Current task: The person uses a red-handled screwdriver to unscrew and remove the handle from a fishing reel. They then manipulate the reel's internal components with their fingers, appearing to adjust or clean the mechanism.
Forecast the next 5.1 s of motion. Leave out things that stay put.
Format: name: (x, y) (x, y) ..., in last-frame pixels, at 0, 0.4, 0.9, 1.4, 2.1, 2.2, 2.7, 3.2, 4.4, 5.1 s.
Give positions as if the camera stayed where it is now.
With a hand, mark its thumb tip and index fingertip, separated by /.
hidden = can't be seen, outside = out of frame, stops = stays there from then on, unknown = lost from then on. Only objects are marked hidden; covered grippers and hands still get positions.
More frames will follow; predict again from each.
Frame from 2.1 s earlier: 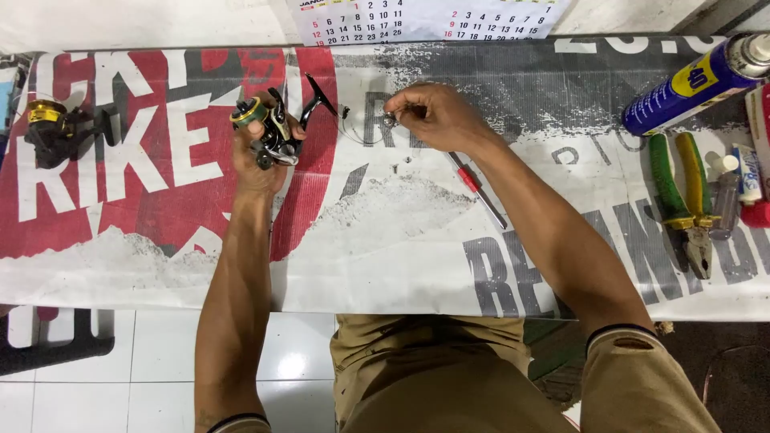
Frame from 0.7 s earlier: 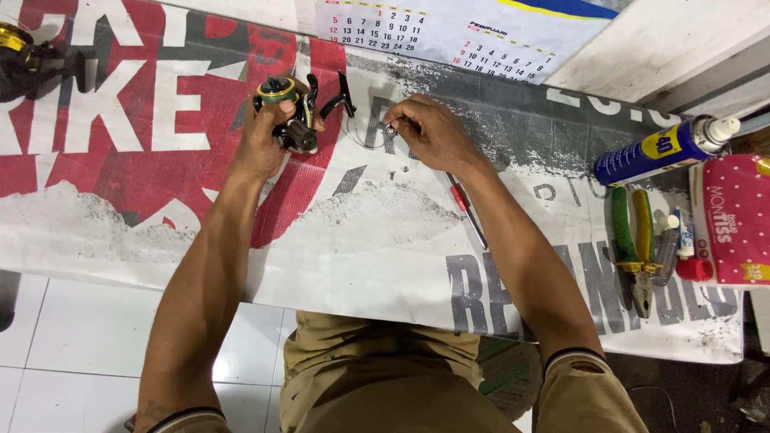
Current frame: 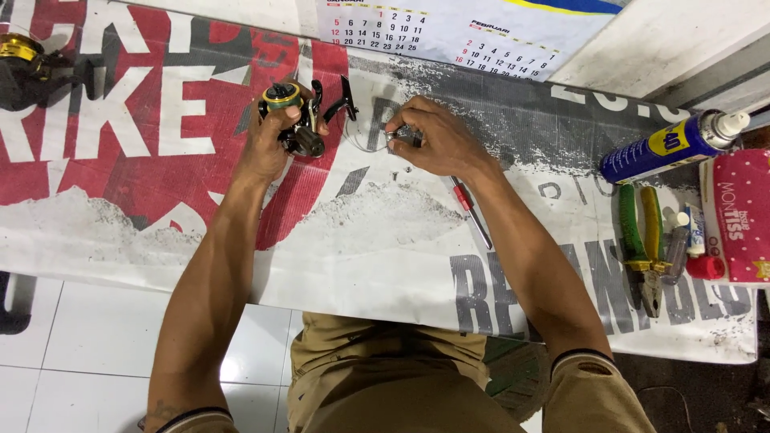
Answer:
curved metal bail wire: (367, 148) (365, 150) (363, 149) (371, 150) (369, 136) (370, 141) (371, 142) (370, 139) (375, 107) (374, 107)
left hand: (302, 114)/(317, 100) (303, 115)/(315, 105) (295, 110)/(310, 101) (291, 106)/(306, 97) (294, 103)/(308, 102) (295, 106)/(308, 102) (295, 105)/(309, 108) (297, 107)/(310, 106) (301, 105)/(312, 108) (303, 102)/(307, 115)
right hand: (396, 146)/(392, 131) (392, 147)/(391, 135) (394, 139)/(388, 125) (396, 141)/(393, 131) (395, 134)/(396, 127) (394, 133)/(395, 128) (397, 136)/(395, 130) (400, 138)/(394, 131) (400, 131)/(399, 116) (411, 131)/(402, 115)

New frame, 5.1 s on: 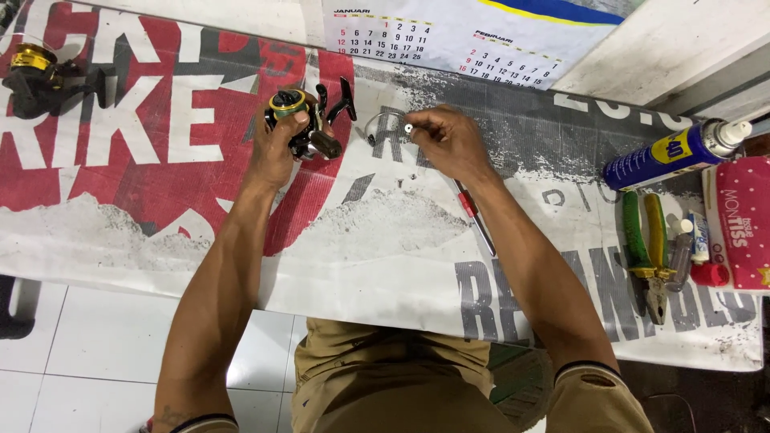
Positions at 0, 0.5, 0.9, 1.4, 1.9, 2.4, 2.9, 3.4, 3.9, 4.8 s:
black fishing reel with green line: (306, 123) (308, 124) (307, 123) (301, 121) (297, 127) (298, 132) (314, 140) (314, 138) (315, 140) (329, 150)
red-handled screwdriver: (468, 206) (468, 206) (468, 206) (468, 206) (466, 203) (460, 188) (401, 179) (405, 177) (405, 176) (418, 183)
left hand: (312, 111)/(315, 123) (311, 114)/(322, 117) (307, 115)/(320, 114) (289, 112)/(312, 99) (266, 113)/(311, 108) (291, 129)/(309, 110) (320, 147)/(333, 124) (322, 145)/(333, 121) (323, 151)/(332, 126) (347, 174)/(349, 145)
right hand: (416, 138)/(407, 122) (418, 131)/(409, 120) (421, 133)/(410, 117) (456, 88)/(455, 72) (458, 209)/(470, 201) (462, 197)/(457, 186) (407, 182)/(393, 168) (413, 183)/(401, 167) (411, 179)/(394, 161) (423, 187)/(404, 176)

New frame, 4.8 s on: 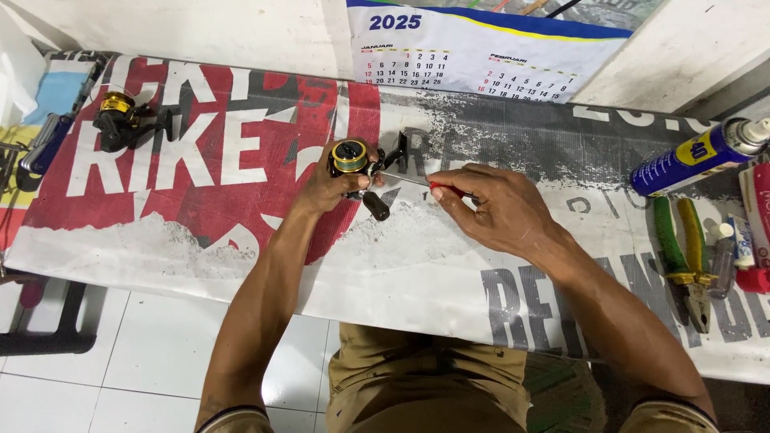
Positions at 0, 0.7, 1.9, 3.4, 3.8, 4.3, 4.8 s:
red-handled screwdriver: (438, 188) (443, 194) (444, 188) (417, 180) stops
left hand: (375, 185)/(377, 160) (386, 190)/(384, 169) (385, 193)/(386, 171) (364, 176)/(380, 165) stops
right hand: (443, 191)/(426, 182) (450, 193)/(443, 219) (446, 195)/(465, 194) (439, 186)/(453, 190) (435, 185)/(450, 185) stops

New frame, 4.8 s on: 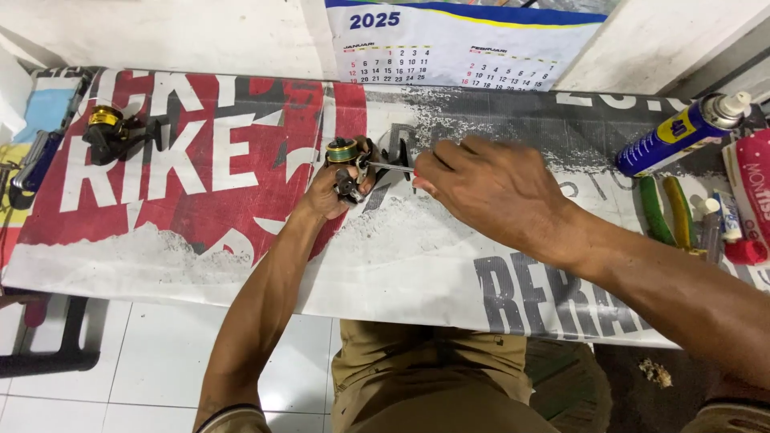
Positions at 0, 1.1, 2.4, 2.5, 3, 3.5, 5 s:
black fishing reel with green line: (351, 164) (353, 165) (344, 161) (342, 160) (334, 156) (323, 149) (321, 148)
red-handled screwdriver: (410, 170) (424, 167) (436, 172) (440, 173) (457, 170) (451, 193) (471, 148)
left hand: (358, 171)/(370, 152) (362, 177)/(371, 151) (352, 170)/(362, 145) (350, 169)/(362, 145) (341, 165)/(350, 140) (329, 156)/(335, 131) (327, 155)/(332, 130)
right hand: (418, 182)/(436, 172) (427, 170)/(453, 167) (433, 181)/(443, 170) (437, 182)/(445, 171) (456, 191)/(448, 184) (451, 203)/(440, 198) (471, 156)/(465, 153)

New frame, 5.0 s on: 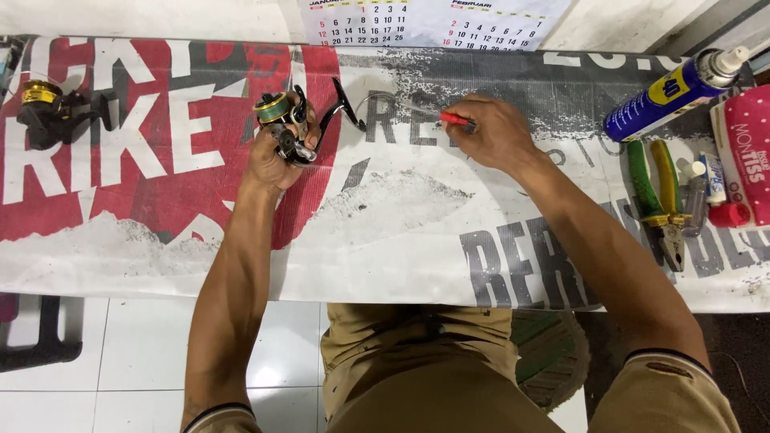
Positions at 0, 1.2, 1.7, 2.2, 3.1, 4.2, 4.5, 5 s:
black fishing reel with green line: (289, 124) (292, 134) (310, 148) (309, 149) (304, 143) (329, 135) (333, 128) (315, 115)
red-handled screwdriver: (452, 118) (382, 205) (349, 124) (342, 114) (342, 118) (352, 104) (358, 98) (359, 93)
left hand: (296, 131)/(300, 103) (287, 146)/(312, 133) (306, 165)/(332, 141) (315, 163)/(336, 135) (303, 153)/(326, 134) (315, 108)/(340, 100) (323, 109)/(343, 111) (302, 98)/(318, 103)
right hand: (453, 127)/(447, 124) (367, 198)/(360, 197) (334, 141)/(331, 127) (326, 130)/(329, 123) (334, 128)/(324, 101) (341, 119)/(341, 90) (355, 118)/(348, 93) (353, 113)/(341, 78)

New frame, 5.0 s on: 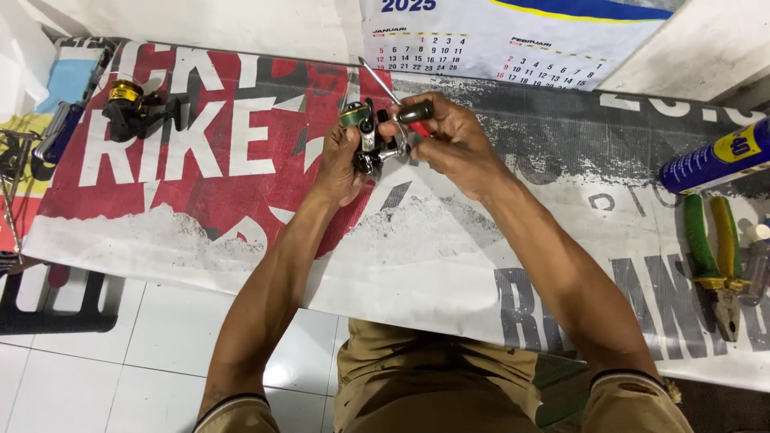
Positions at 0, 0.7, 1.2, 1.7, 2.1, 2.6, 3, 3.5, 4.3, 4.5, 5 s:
black fishing reel with green line: (366, 136) (361, 148) (356, 145) (343, 142) stops
red-handled screwdriver: (411, 120) (407, 123) (441, 90) (397, 150) (425, 161) (416, 160) (418, 163) (416, 163) (422, 167) (419, 165) (420, 174)
left hand: (356, 119)/(370, 124) (375, 155)/(376, 128) (359, 140)/(364, 129) (334, 136)/(342, 124) (357, 139)/(357, 130) (367, 144)/(360, 137) (363, 141)/(353, 135) (371, 146)/(362, 136) stops
right hand: (403, 138)/(396, 105) (389, 131)/(391, 110) (425, 102)/(429, 81) (395, 157)/(383, 147) (438, 164)/(420, 156) (431, 163)/(414, 156) (428, 169)/(409, 159) (424, 169)/(455, 192) (429, 171)/(430, 187) (439, 179)/(440, 169) (418, 180)/(410, 194)

